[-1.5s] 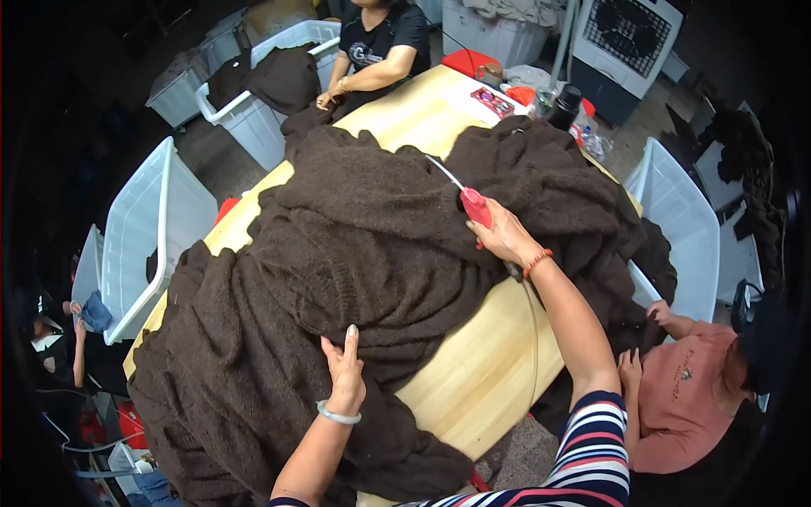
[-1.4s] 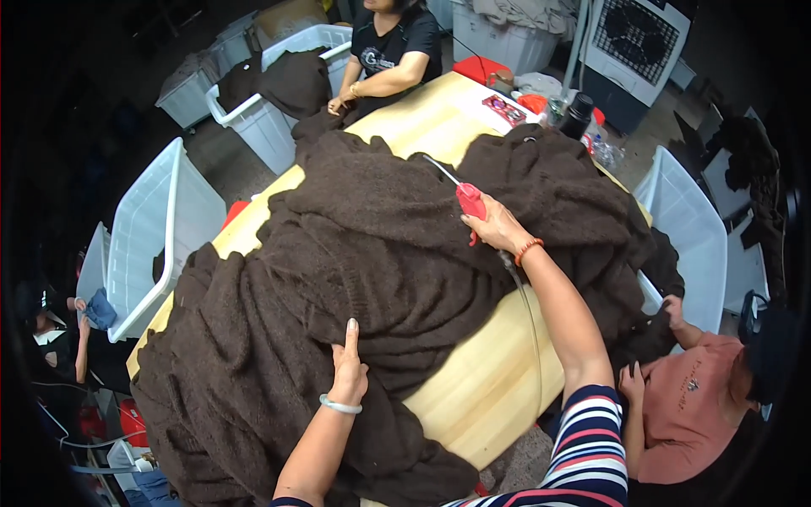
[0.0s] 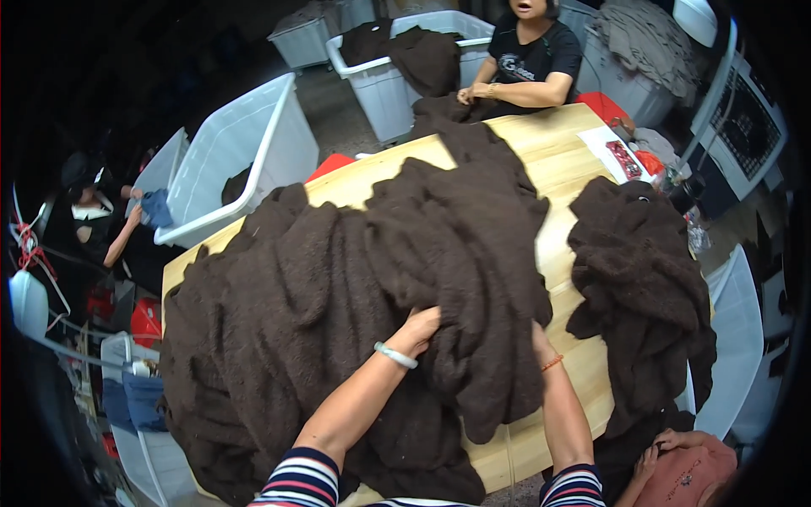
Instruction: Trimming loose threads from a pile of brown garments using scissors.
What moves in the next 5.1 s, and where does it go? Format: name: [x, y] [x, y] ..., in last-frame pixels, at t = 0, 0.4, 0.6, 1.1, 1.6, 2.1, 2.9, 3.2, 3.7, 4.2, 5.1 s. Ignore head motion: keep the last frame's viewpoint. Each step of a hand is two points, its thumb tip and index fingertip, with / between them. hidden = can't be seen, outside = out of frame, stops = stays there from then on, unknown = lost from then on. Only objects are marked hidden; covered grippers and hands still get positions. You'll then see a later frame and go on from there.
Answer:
red-handled corded trimming tool: hidden hidden [337, 349] [289, 373] [340, 406] [359, 464] [303, 473] [231, 456] [233, 441] [227, 442] [236, 438]
bundle of brown knit garments: [469, 285] [409, 338] [206, 398] [173, 448] stops
brown buttoned knit cardigan: hidden hidden hidden [176, 380] [175, 383] [196, 363] [173, 359] [191, 356] [175, 362] [174, 361] [169, 353]
left hand: [459, 306]/[462, 304] [326, 291]/[371, 277] [179, 330]/[193, 321] [223, 468]/[174, 433] [157, 419]/[143, 404] [230, 438]/[221, 423] [135, 383]/[127, 369] [163, 370]/[156, 358] [164, 386]/[170, 374] [134, 369]/[137, 356] [165, 377]/[171, 370]
right hand: [513, 313]/[501, 307] [443, 301]/[426, 296] [290, 375]/[292, 376] [284, 393]/[297, 400] [342, 424]/[347, 406] [380, 476]/[358, 456] [303, 477]/[283, 455] [237, 467]/[239, 458] [242, 457]/[244, 447] [236, 458]/[236, 445] [242, 453]/[246, 440]

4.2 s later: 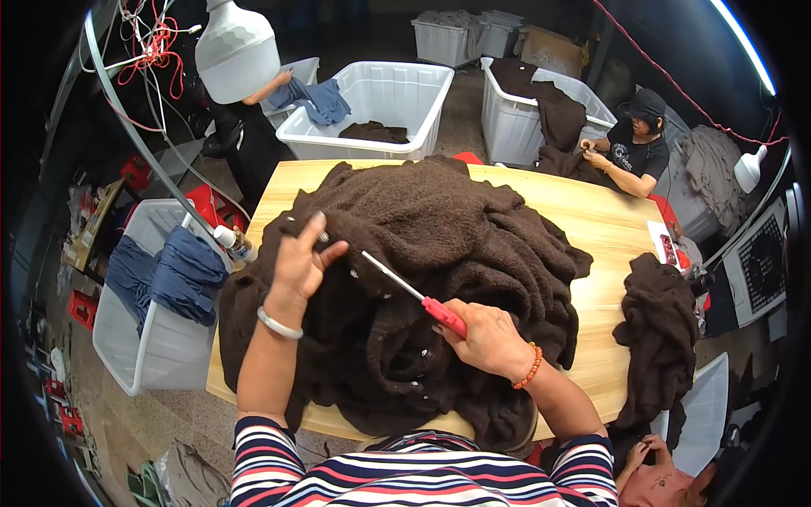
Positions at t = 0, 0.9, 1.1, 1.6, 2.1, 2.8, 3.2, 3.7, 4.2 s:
red-handled corded trimming tool: [440, 313] [445, 312] [448, 316] [462, 306] [461, 308] [486, 224] [523, 279] [490, 347] [482, 371]
brown buttoned knit cardigan: [393, 228] [376, 221] [379, 222] [349, 199] [349, 210] [375, 228] [375, 243] stops
left hand: [319, 216]/[323, 207] [344, 242]/[355, 238] [349, 244]/[355, 240] [248, 157]/[252, 147] [345, 287]/[350, 261] [291, 325]/[290, 286] [423, 354]/[414, 318] [411, 293]/[414, 289] [403, 295]/[406, 291]
right hand: [444, 329]/[447, 317] [446, 327]/[455, 316] [450, 330]/[459, 320] [459, 323]/[465, 311] [458, 323]/[464, 311] [478, 246]/[485, 242] [517, 297]/[522, 284] [488, 363]/[501, 351] [481, 386]/[493, 376]

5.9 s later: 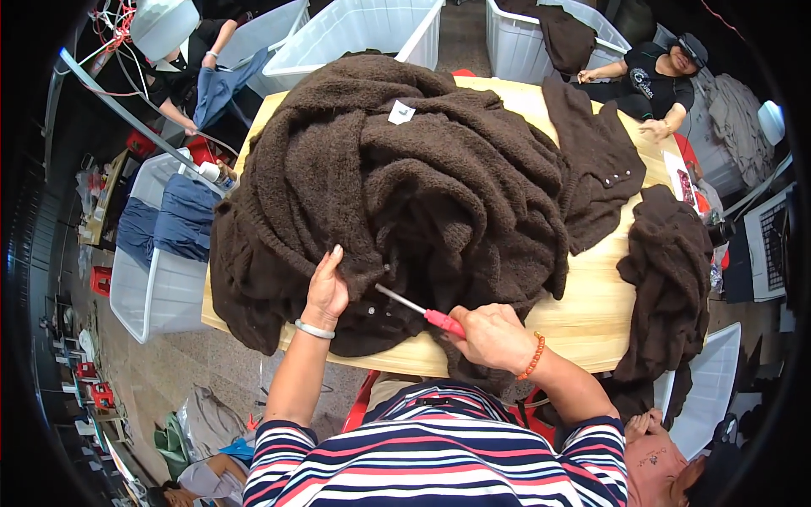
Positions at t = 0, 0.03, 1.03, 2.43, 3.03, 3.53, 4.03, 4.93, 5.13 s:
red-handled corded trimming tool: [440, 321] [441, 318] [447, 324] hidden [350, 267] hidden hidden [632, 311] [653, 282]
brown buttoned knit cardigan: [323, 171] [324, 172] [325, 175] [329, 174] [341, 160] [334, 160] [691, 199] [670, 250] [670, 250]
brown buttoned knit cardigan: [596, 165] [596, 165] [596, 165] [596, 165] [596, 165] [596, 165] [596, 165] [622, 146] [570, 80]
left hand: [338, 247]/[346, 235] [339, 247]/[346, 235] [365, 270]/[371, 259] [254, 311]/[254, 302] [236, 223]/[229, 216] [300, 177]/[292, 153] [623, 223]/[630, 201] [619, 138]/[619, 132] outside
right hand: [448, 337]/[462, 327] [449, 336]/[462, 325] [457, 334]/[465, 323] [350, 281]/[369, 277] [351, 279]/[366, 268] [390, 181]/[372, 162] [700, 245]/[705, 241] [625, 317]/[633, 307] [641, 283]/[652, 269]

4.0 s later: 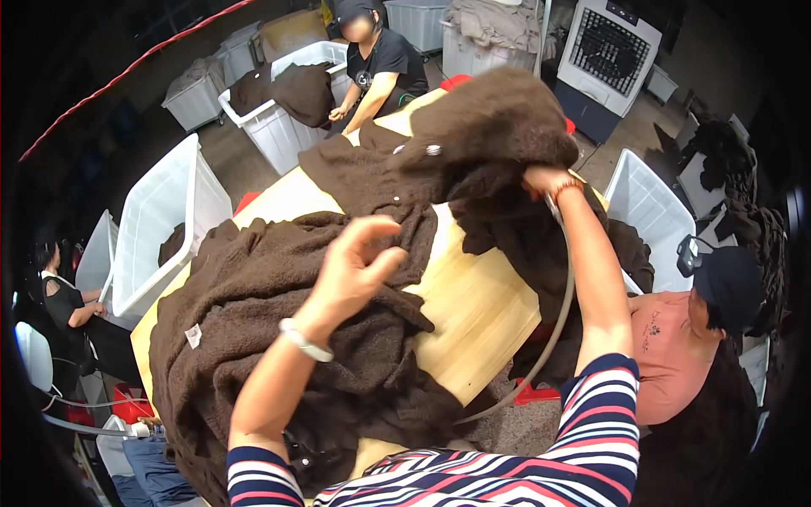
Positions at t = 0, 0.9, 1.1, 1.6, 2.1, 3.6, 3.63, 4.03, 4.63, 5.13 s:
red-handled corded trimming tool: hidden [508, 281] [493, 256] [365, 359] [356, 341] [262, 343] [264, 342] [315, 363] [326, 383] [353, 464]
brown buttoned knit cardigan: [488, 133] [506, 188] stops
brown buttoned knit cardigan: [374, 184] [375, 172] [254, 209] [279, 376] [280, 372] [270, 350] [269, 351] [269, 356] [266, 364] [253, 377]
left hand: [403, 261]/[396, 235] [349, 188]/[346, 181] [116, 237]/[116, 205] [184, 406]/[177, 399] [253, 419]/[248, 417] [195, 320]/[199, 312] [193, 321]/[198, 312] [220, 335]/[227, 322] [220, 363]/[224, 348] [226, 472]/[219, 449]
right hand: [521, 167]/[524, 158] [504, 293]/[506, 276] [481, 269]/[484, 246] [369, 372]/[351, 345] [355, 374]/[341, 329] [263, 360]/[267, 339] [267, 361]/[270, 340] [314, 379]/[314, 357] [329, 399]/[322, 380] [366, 470]/[353, 459]

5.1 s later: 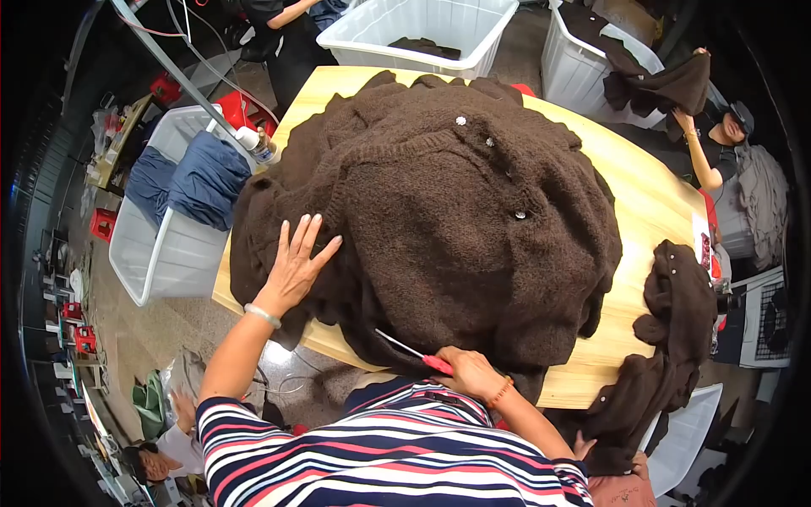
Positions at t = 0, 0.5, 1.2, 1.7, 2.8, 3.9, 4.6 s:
red-handled corded trimming tool: [435, 364] [483, 368] [584, 348] [559, 268] [558, 284] [548, 299] [565, 305]
brown buttoned knit cardigan: [456, 222] [462, 233] [495, 227] [489, 218] [487, 210] [492, 230] [472, 204]
left hand: [311, 258]/[338, 237] [310, 195]/[330, 179] [521, 248]/[535, 206] [517, 257]/[533, 224] [500, 166]/[498, 169] [492, 192]/[492, 192] [502, 200]/[508, 196]
right hand: [440, 379]/[438, 360] [486, 381]/[480, 363] [577, 352]/[585, 338] [555, 283]/[567, 278] [548, 295]/[560, 290] [539, 308]/[552, 301] [548, 312]/[557, 300]

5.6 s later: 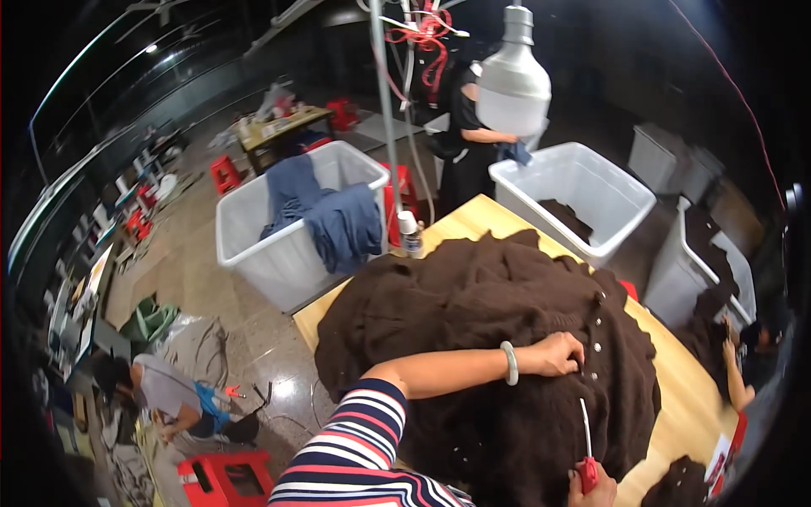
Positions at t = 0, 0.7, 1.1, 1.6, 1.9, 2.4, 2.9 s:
red-handled corded trimming tool: [589, 472] [579, 473] [566, 496] [563, 501] [559, 489] outside hidden
brown buttoned knit cardigan: [545, 368] [549, 372] [572, 393] [555, 382] [566, 389] [587, 462] hidden
left hand: [574, 364]/[578, 361] [544, 342]/[544, 341] [571, 354]/[573, 353] [529, 307]/[522, 302] [548, 317]/[546, 313] [626, 490]/[639, 485] outside
right hand: [575, 474]/[582, 466] [566, 474]/[578, 467] [558, 499]/[570, 492] [553, 500]/[566, 491] [547, 491]/[559, 482] [523, 484]/[535, 469] unknown

